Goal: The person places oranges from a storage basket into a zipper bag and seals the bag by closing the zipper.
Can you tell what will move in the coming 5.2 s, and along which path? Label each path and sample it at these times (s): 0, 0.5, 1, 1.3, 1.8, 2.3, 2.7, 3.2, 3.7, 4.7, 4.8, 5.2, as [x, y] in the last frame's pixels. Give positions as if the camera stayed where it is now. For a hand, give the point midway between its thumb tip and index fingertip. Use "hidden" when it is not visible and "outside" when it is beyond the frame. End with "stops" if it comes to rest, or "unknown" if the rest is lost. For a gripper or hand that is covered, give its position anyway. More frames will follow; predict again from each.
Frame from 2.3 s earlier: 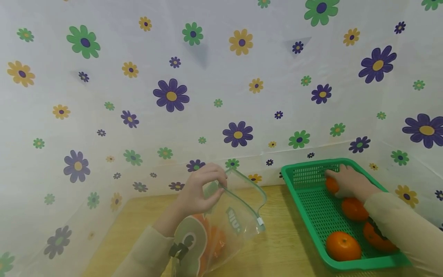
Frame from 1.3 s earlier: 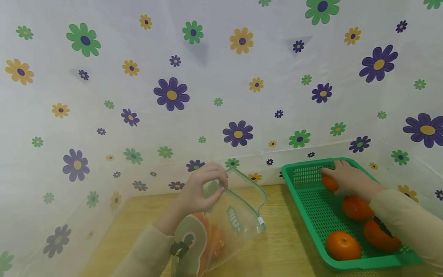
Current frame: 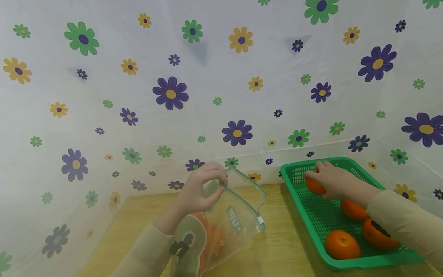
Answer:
orange: [317, 183] [310, 183] [304, 183] [300, 184] [291, 187] [284, 189] [278, 191] [273, 187] [264, 189] [259, 194] stops
right hand: [301, 184] [294, 185] [290, 185] [286, 186] [278, 189] [271, 192] [265, 193] [261, 189] [254, 192] [248, 196] stops

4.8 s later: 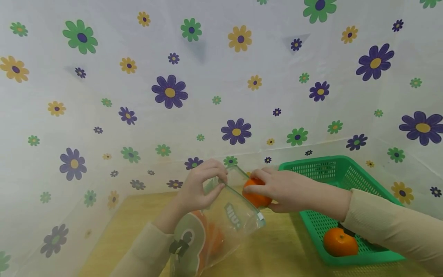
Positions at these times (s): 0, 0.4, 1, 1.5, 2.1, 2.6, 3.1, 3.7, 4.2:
orange: [258, 192] [257, 194] [225, 238] [226, 236] [230, 239] stops
right hand: [247, 195] [246, 196] [247, 196] [254, 196] [263, 197] [269, 199] [275, 202] [286, 203] [294, 206]

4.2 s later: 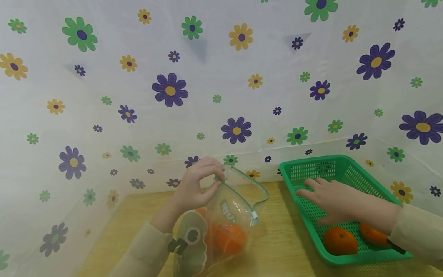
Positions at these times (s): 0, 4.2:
right hand: [294, 205] [316, 231]

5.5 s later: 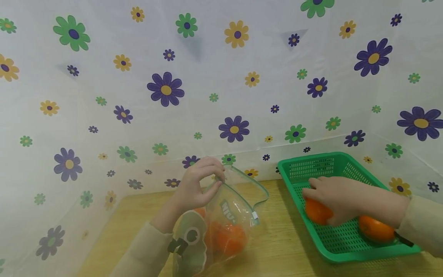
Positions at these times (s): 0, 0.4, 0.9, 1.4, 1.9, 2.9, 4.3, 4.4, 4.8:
orange: [319, 211] [312, 205] [302, 194] [290, 191] [275, 186] [261, 189] [243, 212] stops
right hand: [303, 208] [296, 204] [286, 193] [275, 189] [262, 186] [249, 189] [248, 192] [249, 193] [253, 194]

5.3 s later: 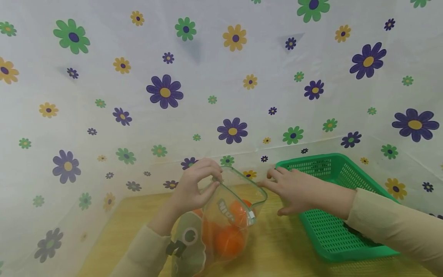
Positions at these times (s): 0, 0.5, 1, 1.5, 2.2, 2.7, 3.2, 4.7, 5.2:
right hand: [258, 195] [267, 195] [278, 196] [290, 195] [306, 191] [315, 191] [323, 193] [331, 197] unknown

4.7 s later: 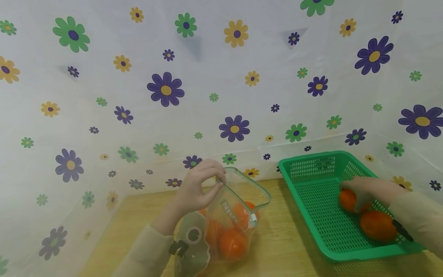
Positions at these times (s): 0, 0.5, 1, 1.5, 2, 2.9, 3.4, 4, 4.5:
orange: [354, 201] [353, 200] [352, 199] [345, 194] [333, 191] [317, 195] [313, 195] [303, 192] [289, 188]

